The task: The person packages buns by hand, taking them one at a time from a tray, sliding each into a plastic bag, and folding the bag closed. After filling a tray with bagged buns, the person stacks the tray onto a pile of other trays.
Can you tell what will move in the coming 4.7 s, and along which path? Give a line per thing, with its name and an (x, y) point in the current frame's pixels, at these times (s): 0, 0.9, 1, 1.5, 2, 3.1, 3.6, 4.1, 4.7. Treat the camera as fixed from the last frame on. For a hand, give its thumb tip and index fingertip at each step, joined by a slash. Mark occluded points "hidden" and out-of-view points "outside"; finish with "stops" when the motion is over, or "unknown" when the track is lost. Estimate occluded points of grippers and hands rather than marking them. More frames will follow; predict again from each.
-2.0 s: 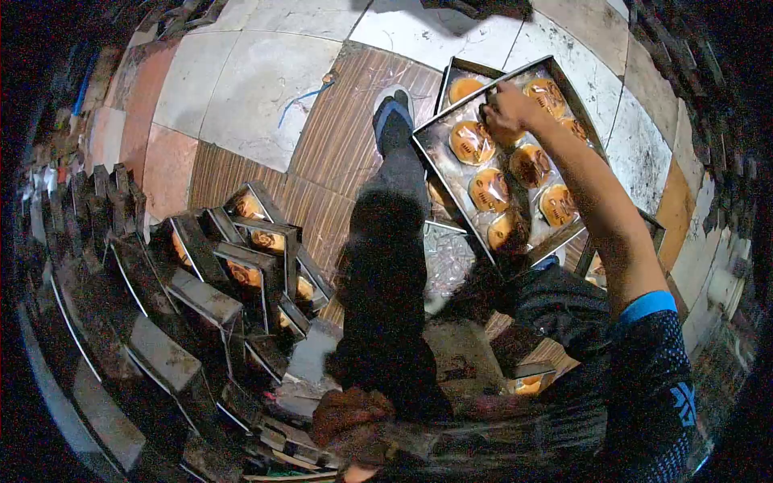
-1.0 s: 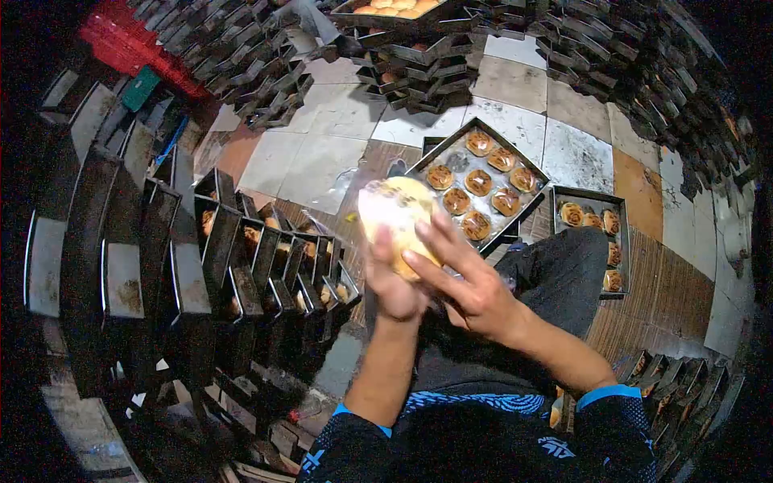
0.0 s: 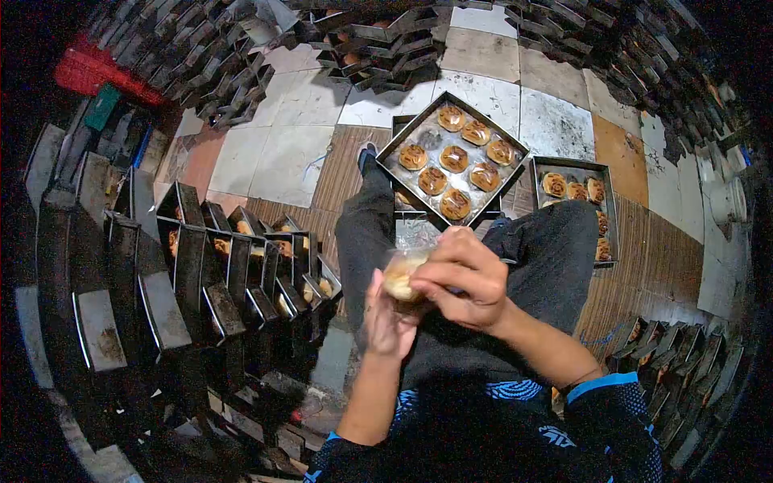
metal tray of bagged buns: (453, 161) (453, 161) (453, 161) (453, 161) (453, 161) (404, 45) hidden hidden hidden
round golden bun: (407, 277) (379, 237) (384, 252) (373, 288) (426, 134) (321, 11) hidden hidden hidden
clear printed plastic bag: (407, 270) (377, 235) (381, 251) (367, 287) (426, 134) (321, 11) hidden hidden hidden
left hand: (362, 275)/(389, 249) (320, 239)/(321, 240) (320, 258)/(326, 261) (314, 275)/(318, 277) (336, 253)/(342, 258) (116, 212)/(161, 143) unknown
right hand: (420, 286)/(421, 275) (363, 199)/(372, 206) (384, 206)/(393, 220) (369, 282)/(353, 253) (468, 167)/(479, 172) (621, 202)/(630, 218) unknown

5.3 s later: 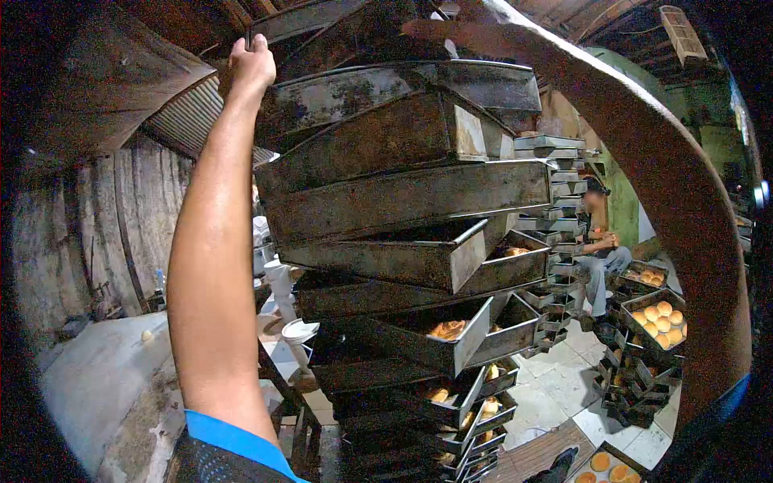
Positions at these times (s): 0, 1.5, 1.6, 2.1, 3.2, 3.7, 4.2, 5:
metal tray of plain buns: (606, 469) outside (620, 474) (672, 389) hidden hidden (671, 358) (671, 438)
criss-crossed stack of baking trays: (644, 365) (644, 365) (644, 365) (644, 365) (644, 365) (642, 390) (638, 417) outside
round golden bun: hidden (641, 473) (651, 462) (694, 400) hidden hidden (680, 361) outside
round golden bun: hidden outside outside (676, 439) hidden hidden (647, 352) (613, 479)
round golden bun: hidden (643, 450) (649, 442) (698, 362) hidden hidden (707, 347) hidden
round golden bun: hidden (655, 456) (662, 445) (707, 380) hidden hidden (708, 368) hidden
left hand: (261, 32)/(238, 35) (591, 476)/(582, 460) (586, 478)/(580, 462) (580, 476)/(577, 460) outside/(521, 482) unknown
right hand: (411, 32)/outside outside outside (682, 460)/(680, 461) (617, 437)/(621, 433) unknown

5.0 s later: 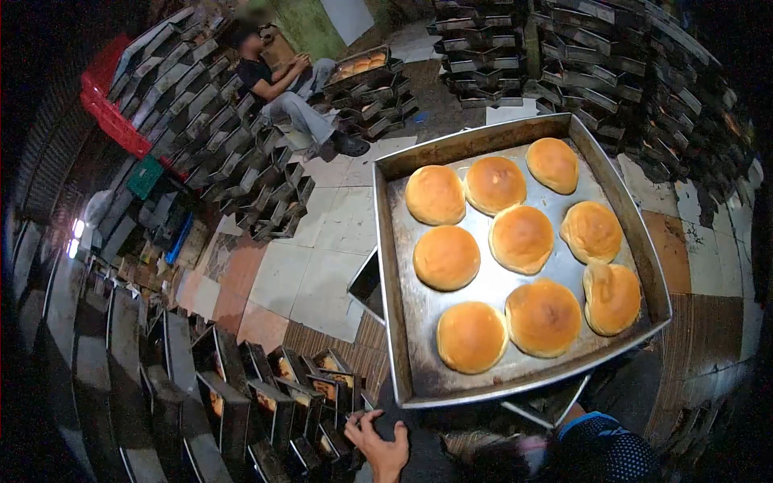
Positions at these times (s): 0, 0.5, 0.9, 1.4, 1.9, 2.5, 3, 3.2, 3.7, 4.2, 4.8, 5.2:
criss-crossed stack of baking trays: (507, 405) (497, 381) stops
round golden bun: (543, 318) (536, 304) (536, 304) (536, 304) (536, 304) (548, 299) (565, 399) (501, 478) outside (443, 476) outside (415, 469)
clear printed plastic bag: hidden hidden (506, 438) (516, 431) (515, 428) (470, 424) (440, 416) (451, 438) outside (445, 469) outside (418, 463)
left hand: (399, 427)/(379, 418) (489, 465)/(477, 445) (493, 480)/(491, 470) (492, 478)/(481, 463) (463, 445)/(466, 438) (414, 441)/(417, 442) (400, 454)/(408, 452) outside/(416, 466) outside outside outside outside
right hand: (481, 390)/(482, 387) (496, 446)/(502, 451) (520, 470)/(517, 462) (512, 460)/(509, 458) (550, 462)/(549, 457) (518, 270)/(540, 269) (602, 418)/(584, 407) outside outside outside outside (442, 482)/(443, 480)

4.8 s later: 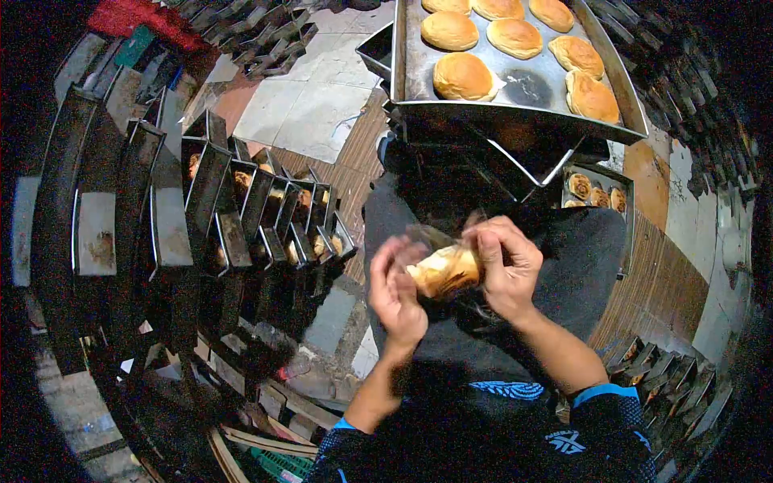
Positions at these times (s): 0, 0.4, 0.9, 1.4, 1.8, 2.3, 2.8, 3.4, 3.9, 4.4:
round golden bun: (443, 272) (392, 238) (398, 240) (381, 256) (548, 83) (540, 77) stops
round golden bun: (464, 77) (464, 77) (464, 77) (464, 77) (464, 77) (464, 77) (462, 79) (525, 124) (433, 196) (430, 201)
clear printed plastic bag: (441, 263) (394, 239) (399, 242) (377, 255) (548, 84) (540, 77) stops
clear printed plastic bag: hidden hidden hidden hidden hidden (485, 272) (435, 211) (423, 196) (428, 189) (430, 217)
left hand: (403, 268)/(398, 242) (356, 252)/(348, 245) (353, 263)/(356, 263) (332, 250)/(336, 247) (468, 251)/(458, 232) (485, 265)/(482, 258) (399, 196)/(400, 194) (374, 193)/(377, 192) (443, 230)/(440, 176) (414, 218)/(431, 191)
right hand: (467, 239)/(467, 236) (426, 228)/(428, 222) (430, 217)/(437, 233) (398, 271)/(385, 236) (582, 79)/(582, 84) (521, 258)/(521, 249) (468, 78)/(476, 71) (529, 120)/(523, 90) (473, 292)/(453, 257) (460, 342)/(455, 329)

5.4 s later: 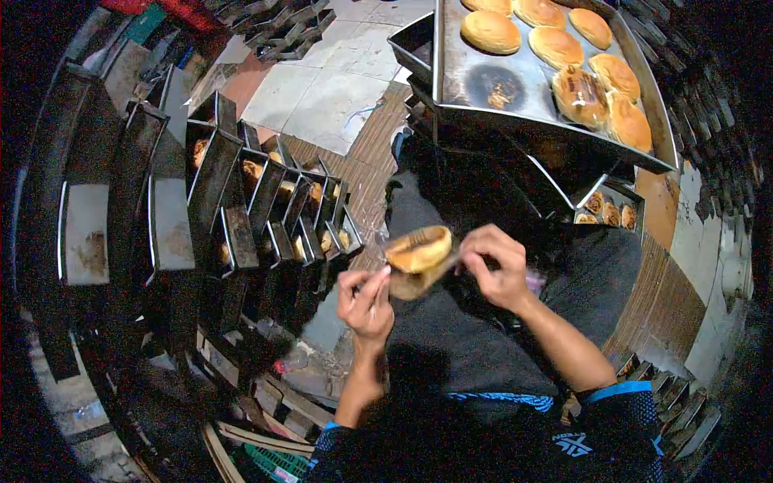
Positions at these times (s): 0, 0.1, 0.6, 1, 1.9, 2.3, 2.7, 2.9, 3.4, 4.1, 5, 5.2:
round golden bun: (419, 251) (415, 255) (425, 270) (411, 260) (502, 76) stops
round golden bun: (614, 76) (614, 76) (614, 76) (614, 76) (614, 76) (614, 76) (618, 76) (640, 82) (529, 245) (429, 245) (450, 256) (475, 287)
clear printed plastic bag: (419, 257) (415, 262) (425, 270) (403, 257) (502, 76) stops
clear printed plastic bag: hidden hidden hidden hidden (509, 279) (500, 231) (483, 243) (485, 254) (475, 231) (415, 237) (438, 250) (467, 279)
left hand: (389, 276)/(383, 268) (388, 276)/(381, 269) (383, 300)/(382, 300) (351, 254)/(358, 253) (514, 271)/(507, 259) (474, 215)/(474, 214) (442, 208)/(443, 204) (442, 208)/(443, 202) (461, 211)/(456, 200) (375, 274)/(431, 216) (404, 263)/(450, 234) (442, 286)/(437, 257)
right hand: (460, 256)/(462, 248) (451, 256)/(454, 248) (461, 267)/(464, 283) (429, 281)/(423, 238) (558, 268)/(559, 259) (632, 209)/(634, 202) (595, 39)/(607, 53) (627, 44)/(631, 51) (574, 253)/(564, 226) (505, 375)/(494, 365) (506, 294)/(517, 275) (514, 282)/(519, 272)

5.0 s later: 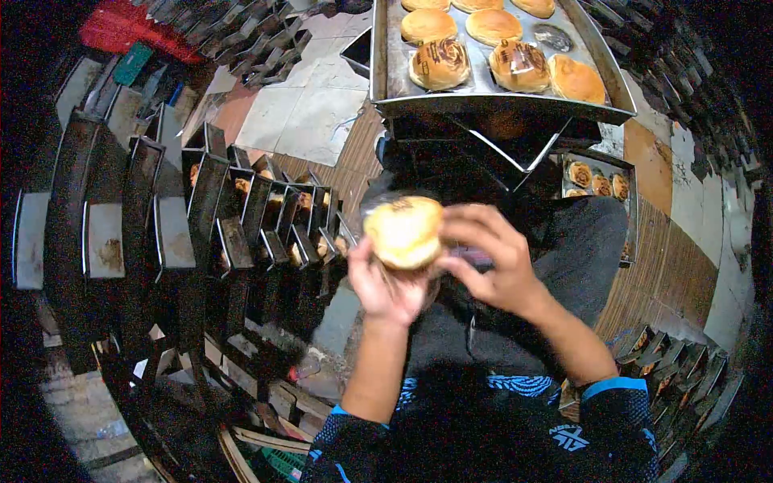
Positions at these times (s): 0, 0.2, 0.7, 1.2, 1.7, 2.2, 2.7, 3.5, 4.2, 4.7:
round golden bun: (405, 232) (435, 259) (386, 229) (395, 249) (385, 250) (560, 34) stops
round golden bun: (576, 80) (576, 80) (576, 80) (576, 80) (576, 80) (576, 80) (576, 80) (575, 72) (480, 216) (409, 193)
clear printed plastic bag: (402, 232) (434, 256) (389, 233) (397, 251) (378, 247) (560, 34) stops
clear printed plastic bag: hidden hidden hidden hidden hidden hidden (505, 238) (422, 207) (461, 225) (423, 207)
left hand: (355, 239)/(396, 211) (395, 257)/(393, 235) (351, 245)/(343, 238) (355, 274)/(355, 272) (326, 242)/(334, 242) (472, 242)/(469, 226) (487, 245)/(484, 230) (393, 188)/(392, 185) (413, 202)/(413, 188) (377, 220)/(408, 169)
right hand: (449, 255)/(454, 234) (452, 242)/(456, 232) (417, 221)/(419, 215) (427, 232)/(432, 249) (395, 264)/(382, 228) (607, 68)/(609, 63) (545, 226)/(544, 220) (560, 66)/(574, 60) (520, 253)/(514, 213) (467, 298)/(441, 262)

